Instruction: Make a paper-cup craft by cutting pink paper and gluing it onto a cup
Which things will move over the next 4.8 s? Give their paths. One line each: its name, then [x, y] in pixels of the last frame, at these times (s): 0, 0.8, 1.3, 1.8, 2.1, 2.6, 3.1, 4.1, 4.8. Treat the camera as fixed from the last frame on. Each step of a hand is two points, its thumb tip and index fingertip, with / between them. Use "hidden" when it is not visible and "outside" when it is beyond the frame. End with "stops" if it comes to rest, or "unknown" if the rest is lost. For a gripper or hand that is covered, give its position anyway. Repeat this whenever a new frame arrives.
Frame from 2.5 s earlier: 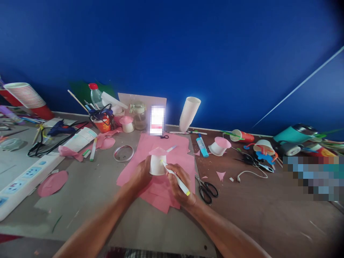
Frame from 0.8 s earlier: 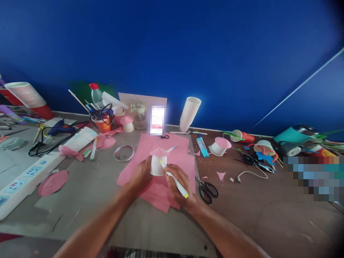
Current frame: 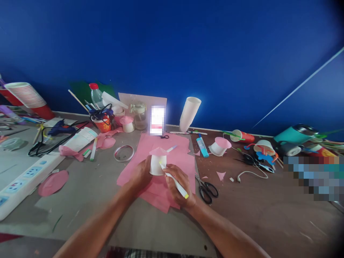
white marker with yellow end: [176, 183] [174, 189] [174, 186] [174, 185] [174, 185] [174, 185] [173, 185] [174, 184] [169, 192]
right hand: [169, 177]/[163, 172] [166, 183]/[161, 176] [167, 181]/[161, 174] [167, 180]/[161, 174] [167, 180]/[161, 174] [167, 179]/[161, 173] [166, 179]/[161, 173] [166, 178]/[161, 172] [161, 187]/[154, 181]

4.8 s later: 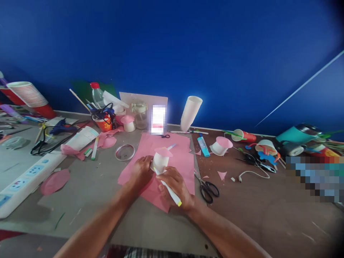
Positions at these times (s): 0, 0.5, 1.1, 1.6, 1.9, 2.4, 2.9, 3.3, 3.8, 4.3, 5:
white marker with yellow end: [170, 191] [174, 186] [175, 180] [174, 180] [174, 180] [175, 178] [174, 181] stops
right hand: [162, 186]/[155, 180] [165, 181]/[160, 174] [169, 175]/[164, 170] stops

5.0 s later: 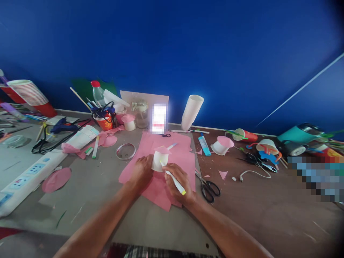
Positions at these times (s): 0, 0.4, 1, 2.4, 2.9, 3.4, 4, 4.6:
white paper cup with pink cone roof: [160, 159] [159, 158] [159, 158] [159, 159] [159, 157] [157, 153] [153, 155] [155, 159]
left hand: [148, 166]/[153, 162] [147, 166]/[153, 163] [147, 167]/[153, 163] [153, 160]/[152, 153] [151, 162]/[149, 159] [154, 160]/[154, 153] [153, 165]/[157, 166] [156, 165]/[158, 168]
right hand: [167, 175]/[162, 170] [168, 174]/[163, 169] [166, 176]/[160, 169] [164, 177]/[159, 165] [164, 178]/[158, 169] [164, 179]/[157, 170] [165, 179]/[158, 170] [171, 186]/[167, 167]

